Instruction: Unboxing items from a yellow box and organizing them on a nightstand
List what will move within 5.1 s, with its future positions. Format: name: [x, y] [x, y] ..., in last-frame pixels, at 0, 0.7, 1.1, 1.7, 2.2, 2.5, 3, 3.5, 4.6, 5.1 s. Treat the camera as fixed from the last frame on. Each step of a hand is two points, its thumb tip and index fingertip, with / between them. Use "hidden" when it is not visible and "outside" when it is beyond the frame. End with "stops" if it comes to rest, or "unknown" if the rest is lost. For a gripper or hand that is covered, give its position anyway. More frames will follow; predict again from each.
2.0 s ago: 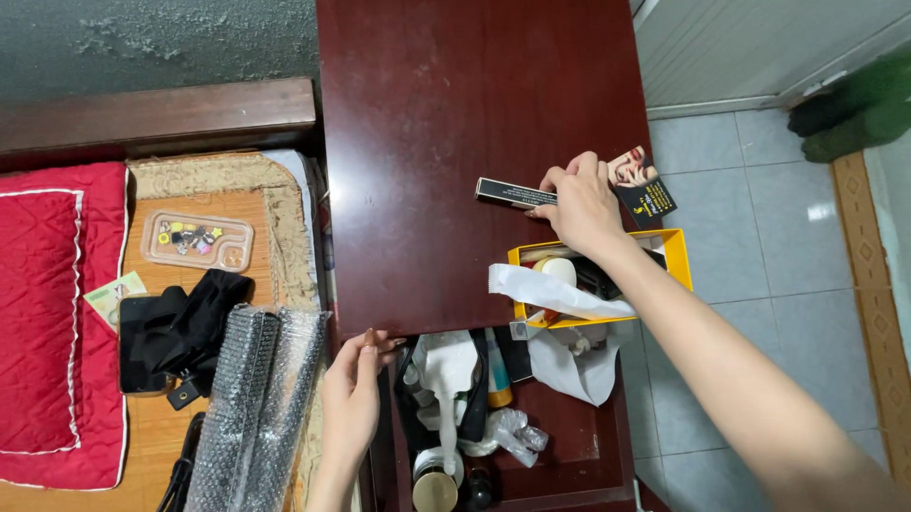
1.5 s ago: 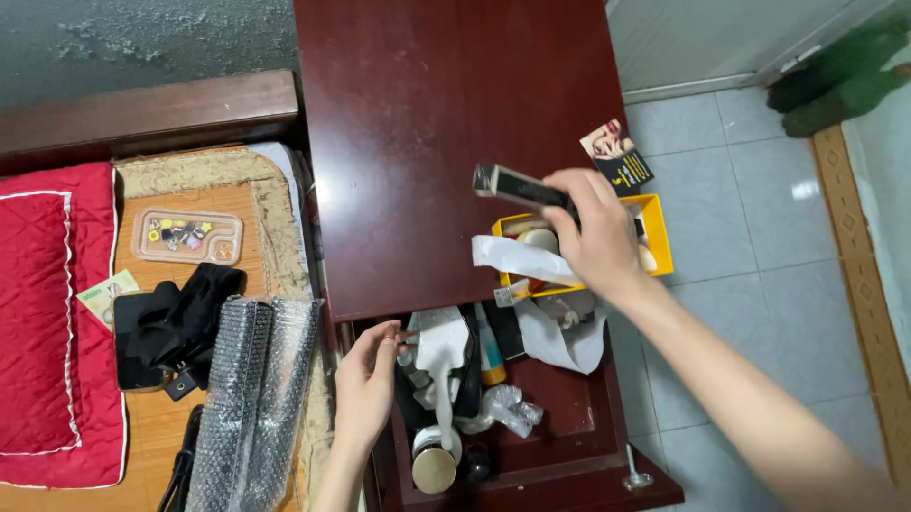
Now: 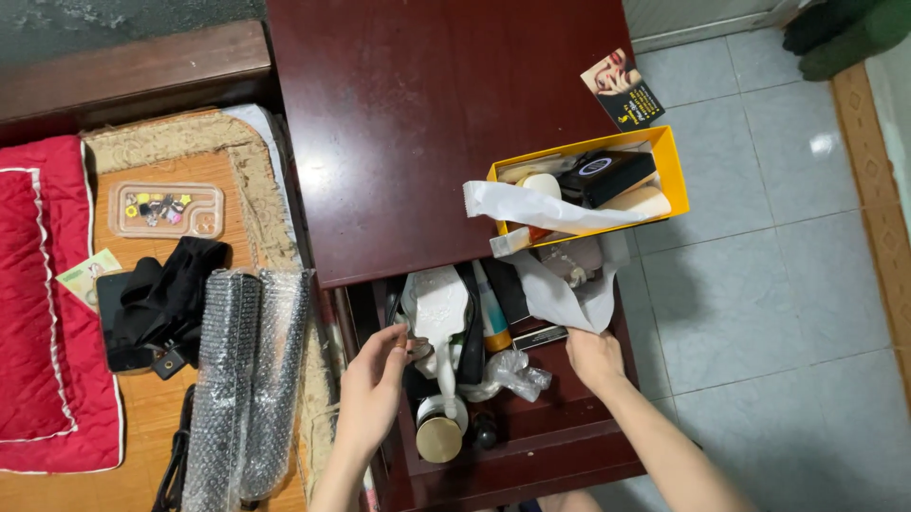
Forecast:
black nail salon business card: [622, 91] [622, 91] [622, 91] [627, 98] [716, 207] [669, 329] [619, 353] [613, 358] stops
left hand: [400, 347]/[407, 326] [417, 291]/[422, 269] [448, 257]/[431, 224] [453, 258]/[427, 213] [451, 258]/[425, 218] [452, 255]/[429, 216] [461, 263]/[441, 223] [458, 269]/[443, 224] [455, 260]/[440, 224] [450, 248]/[437, 221]
right hand: [582, 341]/[576, 340] [618, 289]/[607, 273] [695, 144]/[693, 147] [634, 114]/[653, 124] [723, 225]/[722, 235] [679, 353]/[681, 356] [623, 375]/[634, 385] [622, 377]/[621, 392] [630, 346]/[636, 366] [662, 232]/[741, 142]

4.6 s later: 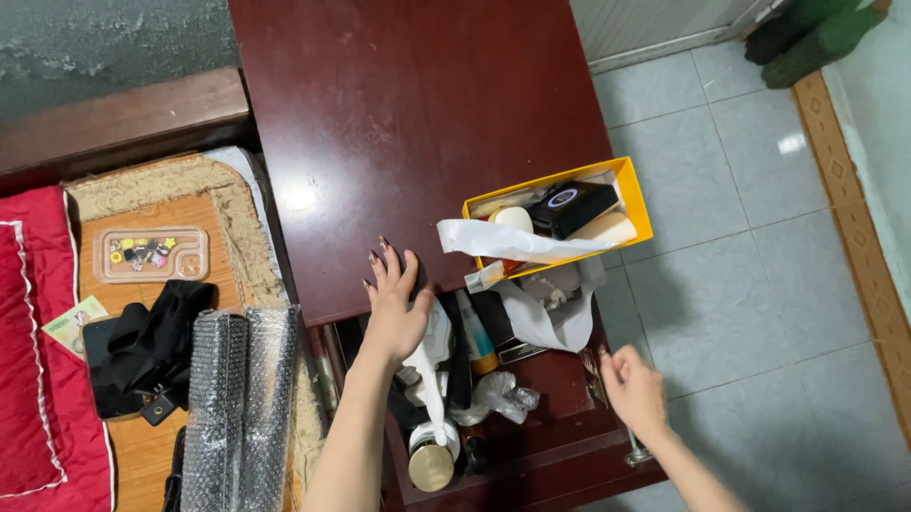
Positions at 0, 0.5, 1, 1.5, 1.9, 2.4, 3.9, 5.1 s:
yellow open box: [557, 219] [557, 219] [545, 215] [424, 160] [368, 154] [291, 99] [268, 78] [268, 78]
black square compact: [572, 208] [572, 208] [572, 208] [572, 208] [572, 208] [572, 208] [451, 111] [431, 82]
white paper strip: [517, 243] [517, 243] [517, 243] [517, 243] [517, 243] [517, 243] [517, 243] [400, 77]
left hand: [428, 287]/[413, 251] [421, 276]/[408, 249] [400, 264]/[401, 248] [374, 259]/[373, 240] [315, 223]/[308, 206] [320, 216]/[306, 194] [324, 194]/[318, 186] [339, 191]/[321, 188]
right hand: [605, 359]/[612, 377] [618, 253]/[681, 168] [581, 262]/[588, 149] [446, 223]/[494, 135] [368, 218]/[435, 160] [323, 162]/[345, 122] [469, 117]/[491, 137] [446, 140]/[456, 136]

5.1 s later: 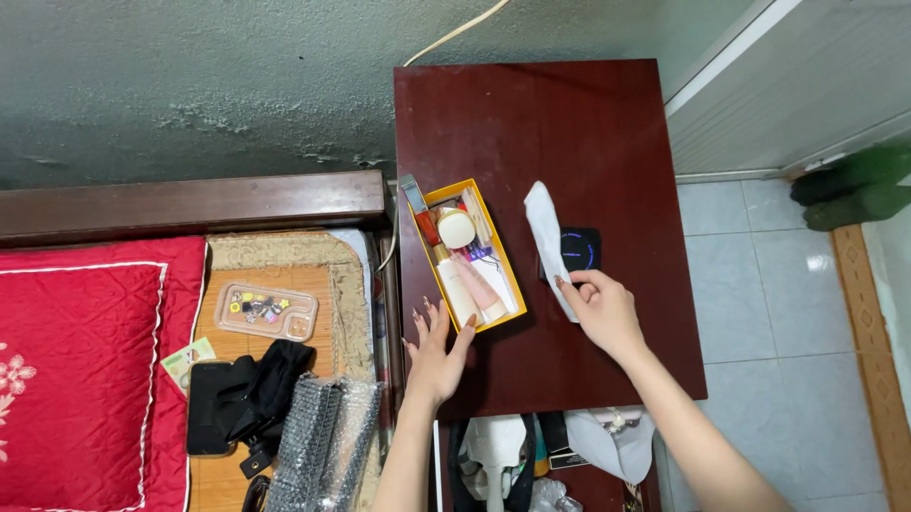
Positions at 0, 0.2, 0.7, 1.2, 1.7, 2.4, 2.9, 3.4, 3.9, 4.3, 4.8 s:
white paper strip: [549, 247] [552, 247] [570, 233] stops
pink cosmetic tube: [477, 286] [477, 286] [487, 275] [496, 265] [543, 302] stops
white bottle with gold cap: [457, 290] [457, 290] [457, 290] [457, 290] [457, 290] [456, 281] [572, 268] [579, 317] stops
round cream jar: [455, 229] [455, 229] [455, 229] [455, 229] [455, 229] [455, 229] [455, 229] [455, 229] [458, 232] [524, 221] [624, 276]
right hand: [562, 287]/[569, 281] [552, 278]/[561, 259] [470, 300]/[465, 249] [485, 277]/[495, 239] [538, 281]/[539, 249] [432, 304]/[462, 267] [580, 243]/[584, 232] [571, 283]/[575, 266] [471, 256]/[467, 212] [516, 248]/[553, 206] [605, 284]/[644, 277]

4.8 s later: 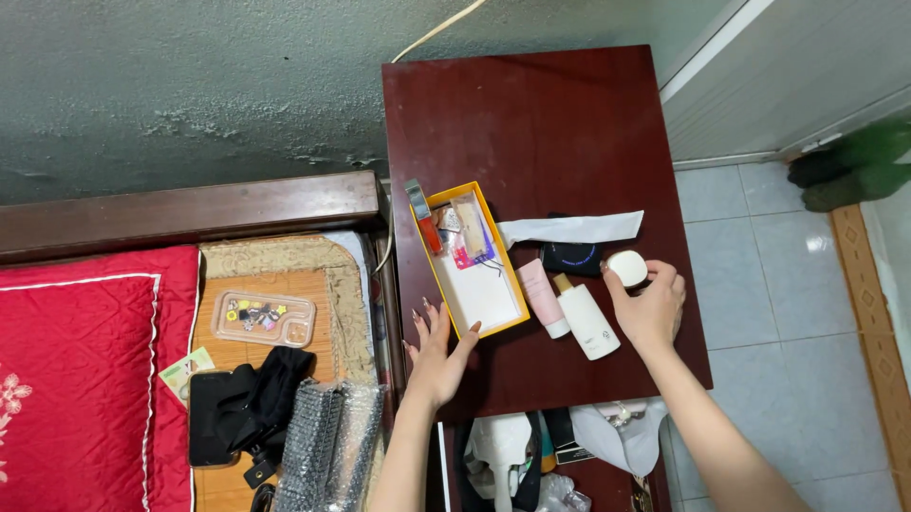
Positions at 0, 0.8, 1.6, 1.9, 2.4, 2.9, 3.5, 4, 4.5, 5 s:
yellow open box: [470, 262] [470, 262] [470, 262] [478, 266] [488, 289] [481, 289] [466, 314] stops
red lip gloss with silver cap: [423, 215] [427, 209] [556, 179] [542, 193] [533, 196] stops
clear packet of earrings: [470, 228] [470, 228] [470, 228] [470, 228] [470, 228] [485, 253] [523, 272] [565, 269] [556, 255] [556, 255]
small orange-haired doll: [447, 225] [447, 225] [447, 225] [447, 225] [447, 225] [447, 225] [447, 225] [447, 225] [447, 225] [438, 280]
left hand: [479, 331]/[444, 305] [485, 330]/[452, 304] [484, 327]/[449, 303] [483, 338]/[450, 304] [491, 345]/[442, 300] [475, 332]/[435, 286] [463, 331]/[416, 284] [468, 335]/[421, 287] [464, 339]/[423, 290] [464, 343]/[425, 288]
right hand: [608, 277]/[647, 269] [432, 239]/[445, 217] [542, 187]/[552, 170] [530, 206]/[540, 189] [504, 276]/[510, 248] [487, 268]/[501, 253] [549, 290]/[552, 276] [584, 278]/[593, 273] [469, 280]/[460, 262] [454, 303]/[460, 284]

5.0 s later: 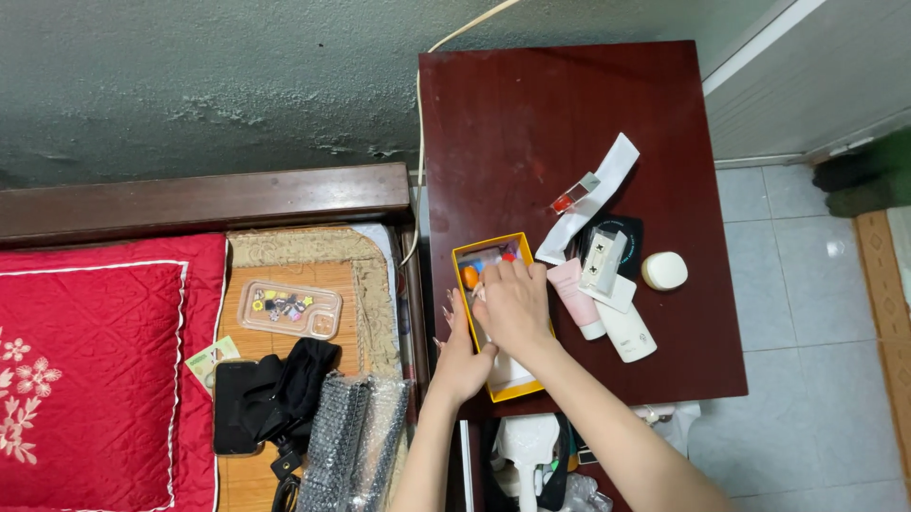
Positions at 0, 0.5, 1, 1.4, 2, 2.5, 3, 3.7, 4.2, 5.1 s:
small orange-haired doll: [475, 280] [587, 265] [542, 274] stops
red charm on black cord: [508, 259] [508, 259] [508, 259] [517, 272] [580, 272] [554, 275] stops
small clear plastic stick: hidden [504, 288] [504, 288] [504, 288] [504, 288] [504, 288] [510, 297] [588, 282] hidden hidden
right hand: [481, 302]/[488, 283] [570, 282]/[585, 275] [533, 274]/[536, 257] [511, 277]/[524, 264] [586, 278]/[597, 264] [509, 313]/[521, 309] [516, 328]/[517, 326] [576, 288]/[583, 270] [483, 299]/[522, 265] [475, 291]/[485, 297]

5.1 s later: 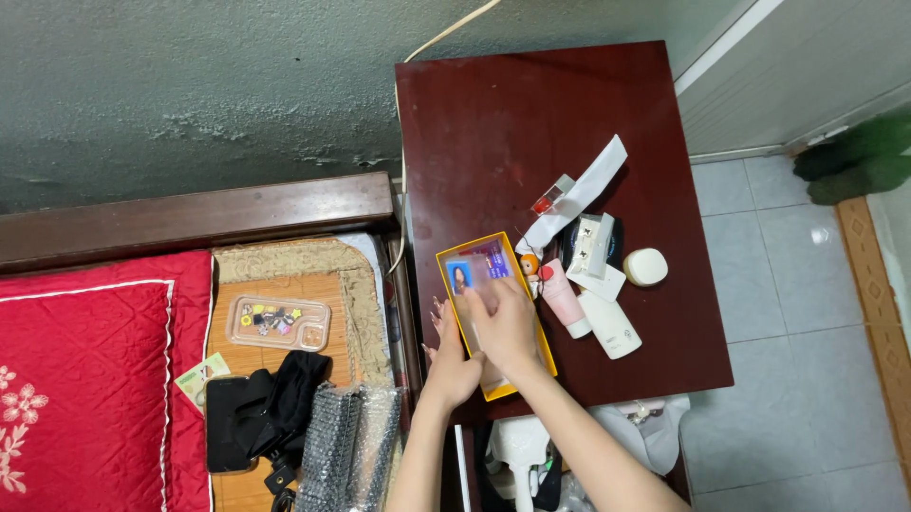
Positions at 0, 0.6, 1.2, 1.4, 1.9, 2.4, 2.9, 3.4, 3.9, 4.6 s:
yellow open box: [495, 316] [493, 315] [494, 316] [495, 317] [490, 316] [490, 315] [491, 320] [476, 339] [521, 328] outside
ID photo in clear bag: [461, 277] [616, 238] [657, 210] [657, 210] [657, 210] [657, 210] [657, 210] [657, 210] [657, 210] hidden
red and blue card: [494, 266] [494, 266] [494, 266] [492, 282] [464, 288] [463, 295] [553, 271] [567, 287] stops
left hand: [481, 358]/[446, 303] [480, 361]/[445, 299] [480, 361]/[446, 299] [479, 362]/[448, 301] [480, 366]/[446, 305] [478, 367]/[445, 306] [470, 351]/[447, 307] [446, 364]/[434, 328] [491, 387]/[478, 301] outside
right hand: [469, 294]/[479, 299] [610, 242]/[592, 276] [543, 304]/[526, 299] [486, 325]/[498, 283] [475, 315]/[499, 276] [465, 307]/[469, 295] [562, 281]/[553, 277] [608, 329]/[588, 317] [627, 387]/[577, 374] outside

